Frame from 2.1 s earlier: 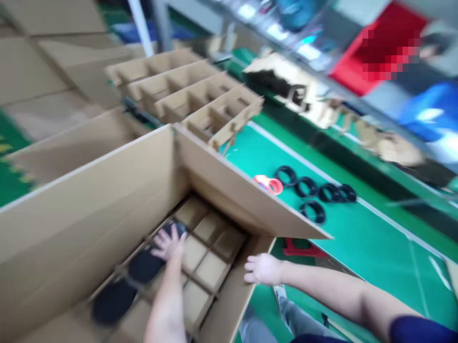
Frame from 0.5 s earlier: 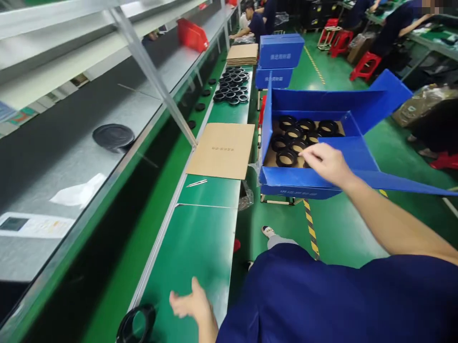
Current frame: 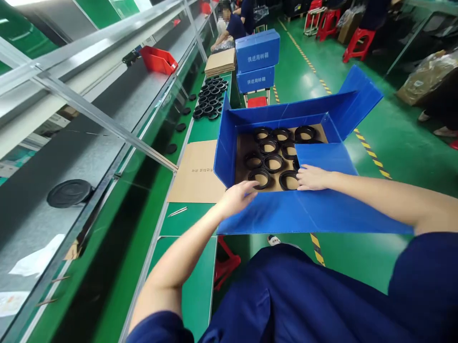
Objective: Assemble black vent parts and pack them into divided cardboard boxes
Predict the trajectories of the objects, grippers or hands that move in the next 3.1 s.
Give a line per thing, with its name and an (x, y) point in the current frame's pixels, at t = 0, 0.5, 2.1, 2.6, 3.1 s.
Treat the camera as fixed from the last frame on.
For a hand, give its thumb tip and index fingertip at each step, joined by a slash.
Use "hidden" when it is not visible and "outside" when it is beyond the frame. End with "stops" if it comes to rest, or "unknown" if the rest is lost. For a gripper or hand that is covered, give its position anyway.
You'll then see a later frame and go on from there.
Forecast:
blue plastic crate with flaps: (286, 162) (281, 175) stops
bunch of black rings: (263, 170) (269, 171) hidden (176, 330) outside
left hand: (257, 194)/(259, 185) (281, 181)/(276, 161) unknown
right hand: (297, 188)/(304, 187) (418, 166)/(404, 176) unknown

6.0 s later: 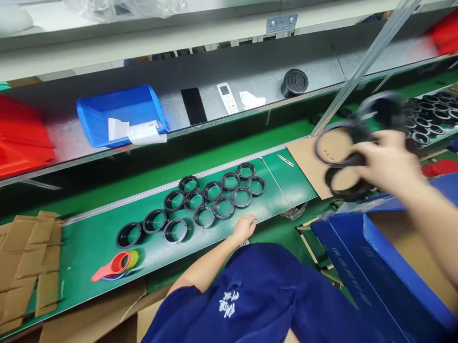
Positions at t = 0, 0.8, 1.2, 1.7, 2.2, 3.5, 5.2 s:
bunch of black rings: (361, 148) (275, 177) stops
white weight label: (118, 129) (118, 129) (118, 129) (71, 140) (179, 222) (284, 228) hidden
left hand: (254, 223)/(258, 221) (225, 237)/(227, 232) (220, 237)/(220, 231) (188, 284)/(194, 277) (164, 220)/(165, 208) (285, 229)/(285, 224) (304, 226)/(305, 217)
right hand: (329, 167)/(325, 156) (259, 164)/(256, 162) (147, 140)/(147, 142) (60, 138)/(88, 135) (180, 227)/(190, 216) (285, 222)/(284, 223) (317, 241)/(310, 242)

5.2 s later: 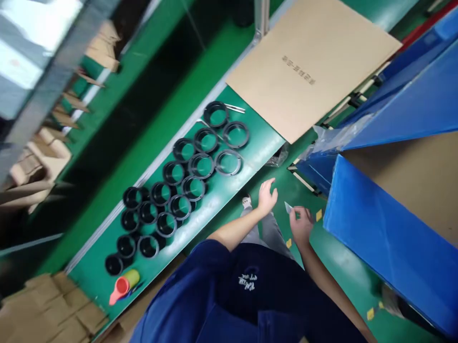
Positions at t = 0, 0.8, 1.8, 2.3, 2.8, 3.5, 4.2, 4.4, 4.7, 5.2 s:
white weight label: hidden (92, 266) outside (105, 315) outside outside outside outside outside outside
white QR code label: hidden outside outside (119, 249) (220, 294) outside outside outside outside outside
left hand: (277, 189)/(276, 179) (75, 260)/(38, 265) outside unknown
right hand: (287, 208)/(282, 211) (45, 242)/(54, 234) outside (147, 233)/(149, 233) (220, 279)/(223, 270) outside outside outside outside outside

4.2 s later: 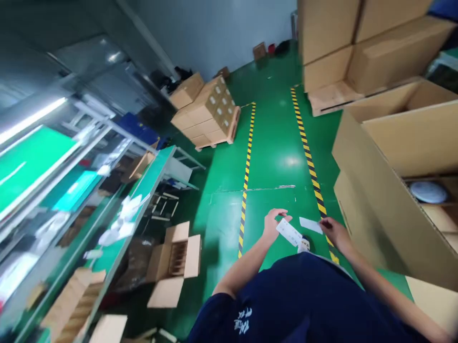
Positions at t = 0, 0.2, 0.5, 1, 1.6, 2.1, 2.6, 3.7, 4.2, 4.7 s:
white weight label: (289, 232) (282, 205) (299, 191) (306, 209) (341, 223) (358, 233) (364, 236) (353, 230) (358, 239) (366, 242)
white QR code label: (311, 225) (307, 202) (329, 197) (324, 217) (357, 232) (370, 240) stops
left hand: (288, 217)/(285, 213) (289, 196)/(288, 193) (311, 186)/(313, 184) (320, 211)/(318, 210) (356, 222)/(357, 221) (373, 229)/(370, 229) (379, 230)/(374, 230) (363, 227)/(373, 227) (356, 228)/(361, 229) (363, 232)/(365, 230)
right hand: (315, 224)/(315, 225) (318, 206)/(319, 208) (336, 204)/(338, 209) (329, 225)/(329, 231) (366, 245)/(376, 253) (382, 253)/(395, 269) (386, 254)/(397, 271) (369, 251)/(371, 250) (359, 246)/(366, 251) (367, 250)/(381, 260)

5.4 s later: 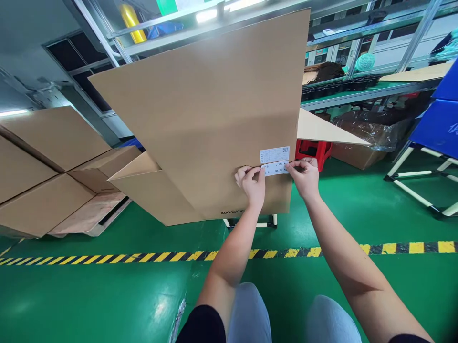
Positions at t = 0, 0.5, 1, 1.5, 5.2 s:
left hand: (261, 169)/(262, 170) (263, 168)/(263, 169) (264, 167)/(263, 170) (262, 169)/(262, 169) (312, 93)/(312, 98)
right hand: (287, 164)/(288, 165) (287, 163)/(289, 165) (287, 163)/(289, 165) (299, 160)/(298, 164) (371, 58)/(369, 61)

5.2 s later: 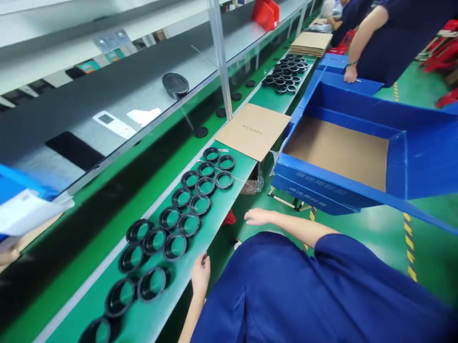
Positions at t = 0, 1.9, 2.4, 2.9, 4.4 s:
flat cardboard sheet: (340, 152) hidden hidden hidden (250, 129)
left hand: (206, 258)/(208, 254) (241, 209)/(244, 208) (212, 232)/(217, 227) (214, 226)/(217, 221) (208, 221)/(209, 223)

